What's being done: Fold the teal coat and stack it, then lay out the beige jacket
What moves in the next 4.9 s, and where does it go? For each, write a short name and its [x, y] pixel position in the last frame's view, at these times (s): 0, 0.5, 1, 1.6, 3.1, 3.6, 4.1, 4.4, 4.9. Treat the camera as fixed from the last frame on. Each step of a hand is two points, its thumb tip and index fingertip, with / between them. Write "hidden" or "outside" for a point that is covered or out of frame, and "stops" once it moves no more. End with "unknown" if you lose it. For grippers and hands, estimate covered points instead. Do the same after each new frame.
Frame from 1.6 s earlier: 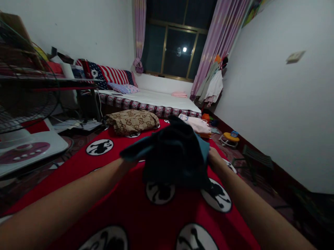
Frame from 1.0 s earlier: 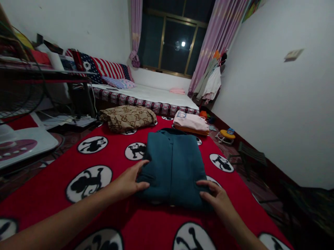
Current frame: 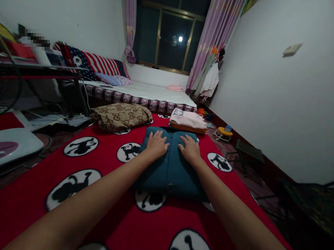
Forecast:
left hand: [166, 145]/[165, 139] [169, 148]/[169, 141] [169, 148]/[169, 141] [157, 129]/[147, 120] [172, 143]/[173, 140] [164, 153]/[170, 153] [168, 145]/[166, 141] [180, 164]/[178, 145] [180, 166]/[177, 151]
right hand: [180, 145]/[181, 137] [174, 144]/[175, 142] [175, 137]/[175, 138] [172, 140]/[170, 140] [176, 135]/[175, 136] [171, 138]/[173, 141] [175, 137]/[173, 139] [172, 139]/[170, 139] [187, 141]/[190, 136]

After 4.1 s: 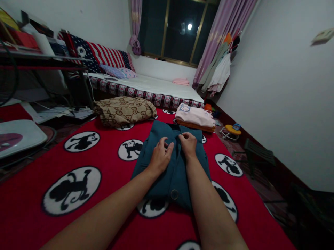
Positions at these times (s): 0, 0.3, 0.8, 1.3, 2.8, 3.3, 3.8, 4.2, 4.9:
teal coat: [174, 166] [173, 163] [173, 165] [172, 163] [180, 165] [183, 157] [180, 157] [175, 154] [184, 174]
left hand: [173, 144]/[170, 139] [186, 166]/[184, 144] [185, 167]/[183, 151] [183, 160]/[180, 147] [170, 201]/[176, 175] [188, 217]/[201, 199] [185, 198]/[171, 168] [164, 165]/[165, 143] [204, 245]/[221, 247]
right hand: [180, 135]/[179, 137] [177, 138]/[175, 137] [194, 140]/[197, 134] [181, 140]/[183, 134] [165, 152]/[176, 147] [162, 160]/[165, 154] [176, 150]/[181, 147] [173, 131]/[179, 127] [215, 162]/[225, 155]

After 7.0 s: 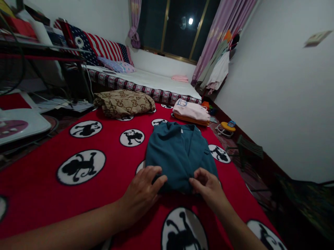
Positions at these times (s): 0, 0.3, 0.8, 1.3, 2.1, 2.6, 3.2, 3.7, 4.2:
left hand: [159, 187]/[167, 179] [156, 186]/[167, 188] [188, 136]/[176, 125] [163, 128]/[162, 119] [173, 192]/[180, 174] [162, 191]/[166, 196] [177, 140]/[172, 130] [164, 132]/[155, 123] [177, 127]/[181, 116]
right hand: [188, 179]/[195, 181] [190, 178]/[189, 170] [181, 184]/[172, 175] [182, 190]/[174, 179] [200, 194]/[193, 197] [190, 184]/[186, 179] [186, 139]/[190, 133] [194, 138]/[207, 136] [202, 130]/[206, 124]

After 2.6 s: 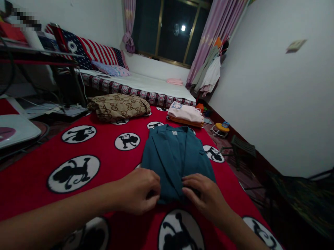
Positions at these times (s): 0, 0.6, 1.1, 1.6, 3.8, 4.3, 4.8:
left hand: [157, 193]/[161, 198] [172, 142]/[167, 132] [160, 135]/[150, 126] [171, 129]/[176, 119] [153, 139]/[158, 138] [155, 141]/[160, 141] [156, 142]/[160, 142]
right hand: [185, 185]/[181, 180] [181, 141]/[185, 134] [189, 139]/[201, 137] [196, 132]/[200, 125] unknown

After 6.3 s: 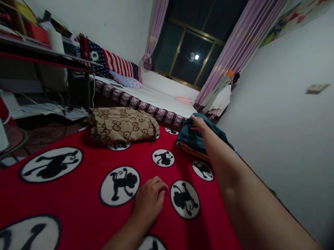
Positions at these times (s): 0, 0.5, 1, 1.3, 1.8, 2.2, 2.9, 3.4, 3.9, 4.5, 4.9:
beige patterned jacket: [123, 125] [123, 125] [123, 125] [123, 125] [123, 125] [123, 125] [123, 125] [123, 125] [127, 124] [163, 116] [188, 233]
left hand: [162, 190]/[168, 192] [161, 190]/[168, 192] [162, 190]/[168, 192] [162, 190]/[168, 192] [161, 190]/[168, 192] [162, 190]/[169, 193] [161, 187]/[166, 189] [150, 174]/[156, 166] [123, 136]/[113, 121] [155, 149]/[157, 149] unknown
right hand: [194, 116]/[193, 118] [210, 131]/[218, 130] [201, 130]/[203, 129] [179, 138]/[177, 135] [175, 155]/[173, 152] [205, 137]/[202, 136] [166, 175]/[165, 164] [167, 195]/[161, 191] [167, 195]/[161, 192] [201, 186]/[191, 178] unknown

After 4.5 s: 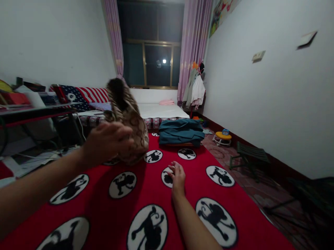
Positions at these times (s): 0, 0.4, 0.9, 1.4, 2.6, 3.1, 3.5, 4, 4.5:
beige patterned jacket: [125, 128] [149, 181] [129, 193] [127, 201] hidden [144, 165] stops
left hand: [126, 149]/[130, 148] [113, 233]/[121, 228] [128, 149]/[118, 143] [124, 167]/[124, 157] unknown

